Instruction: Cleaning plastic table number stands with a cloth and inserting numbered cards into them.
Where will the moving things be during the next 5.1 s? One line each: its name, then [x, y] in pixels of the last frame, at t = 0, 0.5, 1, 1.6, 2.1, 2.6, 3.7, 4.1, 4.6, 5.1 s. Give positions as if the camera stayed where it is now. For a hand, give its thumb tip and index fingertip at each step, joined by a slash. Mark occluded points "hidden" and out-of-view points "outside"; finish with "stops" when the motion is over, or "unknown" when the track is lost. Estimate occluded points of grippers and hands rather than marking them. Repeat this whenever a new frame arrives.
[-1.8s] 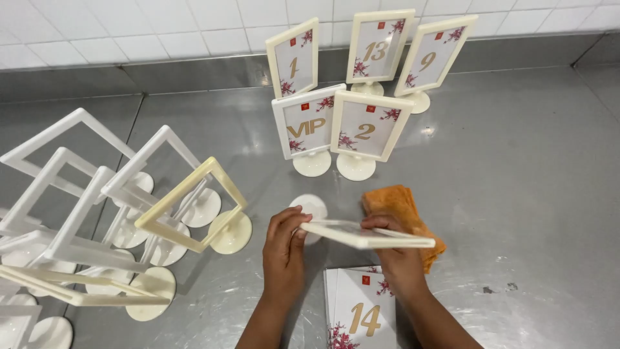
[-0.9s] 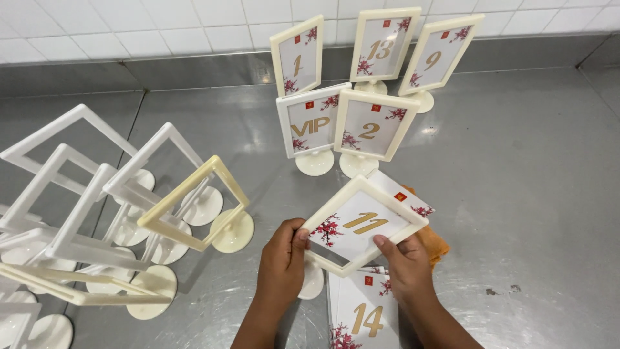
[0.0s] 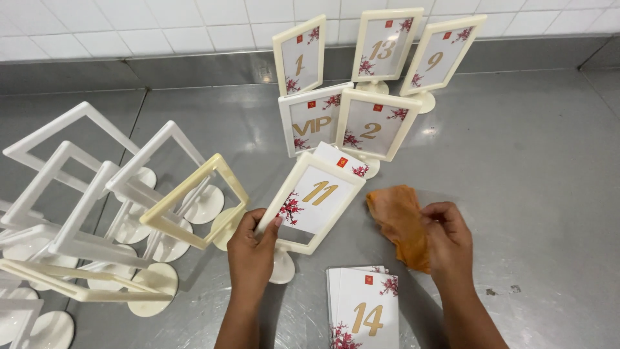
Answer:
cream plastic table number stand: [310, 206] [321, 224] [331, 231] [335, 233] [336, 234] [338, 234] [351, 226] [368, 227] [360, 223] [355, 188]
number 11 card: [320, 193] [340, 214] [351, 223] [357, 227] [360, 228] [367, 225] [367, 221] [370, 224] [362, 222] [355, 187]
clear plastic sheet: [412, 213] [457, 204] [445, 204] [402, 207] [416, 201] [411, 204] [375, 216] [371, 221] hidden hidden
left hand: [278, 218]/[276, 218] [291, 228]/[292, 226] [299, 235]/[301, 231] [303, 237]/[305, 233] [302, 239]/[302, 236] [302, 239]/[304, 236] [312, 234]/[309, 229] [335, 228]/[338, 221] [321, 234]/[322, 223] [327, 227]/[314, 198]
right hand: [428, 221]/[424, 216] [451, 209]/[457, 207] [448, 210]/[453, 212] [419, 219]/[422, 212] [419, 220]/[470, 187] [427, 220]/[460, 198] [385, 241]/[392, 215] [385, 233]/[382, 228] [381, 241]/[383, 237] [384, 223]/[391, 200]

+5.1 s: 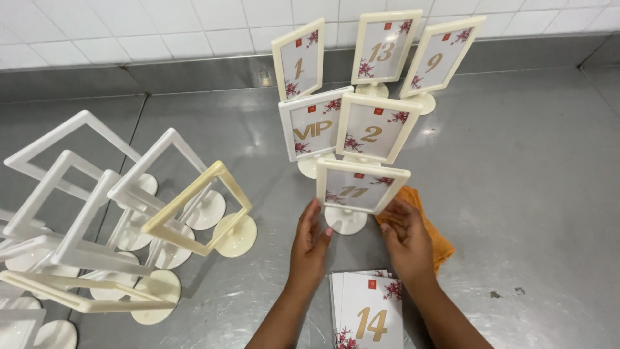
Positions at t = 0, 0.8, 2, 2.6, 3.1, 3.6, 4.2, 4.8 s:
cream plastic table number stand: [356, 191] [332, 178] stops
number 11 card: [356, 190] [332, 176] stops
orange cloth: [424, 227] [418, 231] [462, 281] [462, 281] [462, 281] [462, 281] [426, 268] [344, 261]
cream plastic table number stand: [92, 294] [92, 294] [224, 282] [300, 244] [302, 243] [287, 238] stops
left hand: [329, 230]/[315, 201] [236, 277]/[220, 262] [196, 342]/[237, 323] [260, 263]/[307, 212] [256, 252]/[314, 217] [243, 251]/[298, 212] [253, 240]/[302, 212] [253, 242]/[303, 211]
right hand: [386, 226]/[392, 202] [407, 257]/[393, 234] [382, 283]/[388, 242] [353, 271]/[349, 237] [359, 270]/[349, 241] [393, 256]/[392, 230] [438, 255]/[421, 231] [353, 271]/[340, 268]

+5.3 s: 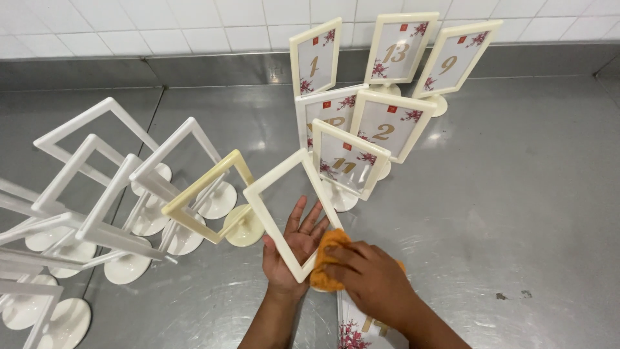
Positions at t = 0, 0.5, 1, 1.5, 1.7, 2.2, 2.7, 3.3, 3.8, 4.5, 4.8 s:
orange cloth: [331, 260] [324, 274] [332, 259] [342, 249] [338, 251] [335, 250] [333, 257] [342, 249] [351, 229] [394, 224] [381, 222]
cream plastic table number stand: [296, 220] [299, 221] [301, 221] [302, 223] [304, 223] [304, 223] [300, 222] [296, 223] [316, 231] [337, 243] [341, 250]
left hand: [265, 237]/[305, 198] [266, 237]/[310, 200] [266, 238]/[312, 201] [268, 240]/[311, 202] [271, 241]/[313, 202] [270, 238]/[312, 202] [269, 241]/[307, 201] [258, 235]/[308, 200] [276, 230]/[330, 208] [295, 244]/[349, 223] [316, 262]/[353, 225]
right hand: [342, 276]/[325, 269] [344, 287]/[320, 282] [342, 273]/[324, 267] [352, 273]/[339, 251] [347, 263]/[335, 252] [350, 264]/[330, 251] [346, 271]/[330, 268] [355, 258]/[342, 253] [366, 252]/[349, 237] [404, 230]/[403, 206] [389, 239]/[386, 214]

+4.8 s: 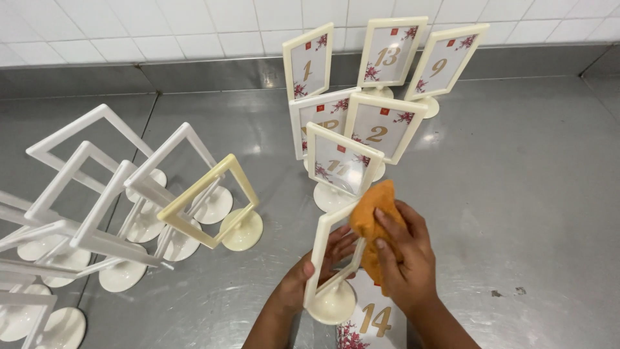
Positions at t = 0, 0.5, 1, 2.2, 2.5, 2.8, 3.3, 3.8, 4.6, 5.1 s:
orange cloth: [375, 223] [381, 227] [368, 227] [330, 251] [312, 266] [309, 279] [333, 250] [330, 263] [331, 255] [362, 221]
cream plastic table number stand: [336, 252] [336, 247] [334, 251] [334, 240] [312, 232] [303, 226] [291, 227] stops
left hand: [312, 265]/[348, 227] [304, 268]/[340, 222] [311, 270]/[342, 224] [304, 261]/[343, 228] [281, 252]/[316, 209] [272, 249]/[312, 207] [258, 253]/[299, 204] [259, 254]/[300, 203] [250, 246]/[295, 202] [251, 244]/[300, 202]
right hand: [384, 240]/[380, 215] [392, 226]/[388, 200] [380, 236]/[375, 214] [340, 274]/[328, 257] [333, 286]/[308, 276] [325, 298]/[304, 294] [349, 262]/[333, 256] [343, 271]/[333, 277] [343, 265]/[331, 266] [378, 244]/[361, 228]

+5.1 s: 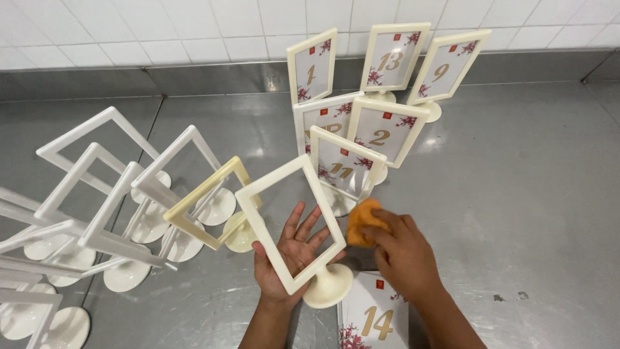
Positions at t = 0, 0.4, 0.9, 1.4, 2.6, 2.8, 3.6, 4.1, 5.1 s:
orange cloth: [365, 223] [404, 229] [404, 234] [404, 234] [326, 279] [347, 259] [338, 257] [347, 247] [314, 285]
cream plastic table number stand: [294, 228] [288, 226] [319, 223] [304, 231] [302, 229] [299, 228] [293, 228] [291, 227] [298, 229]
left hand: [255, 244]/[303, 203] [260, 248]/[298, 201] [271, 243]/[281, 203] [251, 245]/[313, 205] [265, 237]/[310, 207] [261, 237]/[309, 207] [255, 238]/[302, 205] [254, 239]/[302, 204] [260, 239]/[315, 248]
right hand: [381, 246]/[364, 230] [361, 238]/[364, 211] [347, 264]/[340, 240] [355, 247]/[348, 229] [346, 282]/[323, 283] [365, 261]/[350, 258] [353, 263]/[339, 262] [364, 256]/[348, 252] [330, 287]/[313, 292]

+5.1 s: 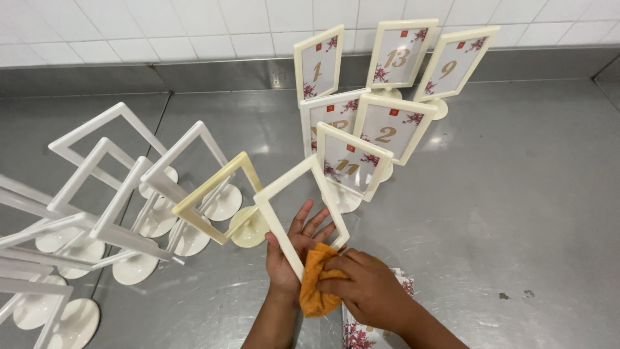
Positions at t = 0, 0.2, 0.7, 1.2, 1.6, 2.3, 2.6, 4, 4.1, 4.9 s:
orange cloth: [320, 279] [335, 257] [318, 272] [344, 233] [372, 221] [375, 224] [383, 227] [388, 226] [382, 232] [328, 262]
cream plastic table number stand: [303, 224] [299, 222] [304, 221] [296, 225] [332, 245] [335, 247] [343, 248] [352, 240] [350, 241] [337, 235]
left hand: [266, 233]/[320, 243] [261, 234]/[306, 200] [268, 234]/[312, 202] [254, 229]/[308, 198] [289, 235]/[349, 222] [293, 243]/[348, 221] [313, 266]/[349, 224] [324, 272]/[351, 219] [322, 268]/[354, 218] [302, 250]/[350, 224]
right hand: [336, 282]/[319, 286] [349, 264]/[335, 262] [338, 280]/[316, 276] [365, 252]/[343, 234] [393, 241]/[373, 219] [396, 244]/[377, 223] [401, 240]/[391, 210] [403, 244]/[394, 214] [399, 249]/[388, 222] [344, 274]/[326, 268]

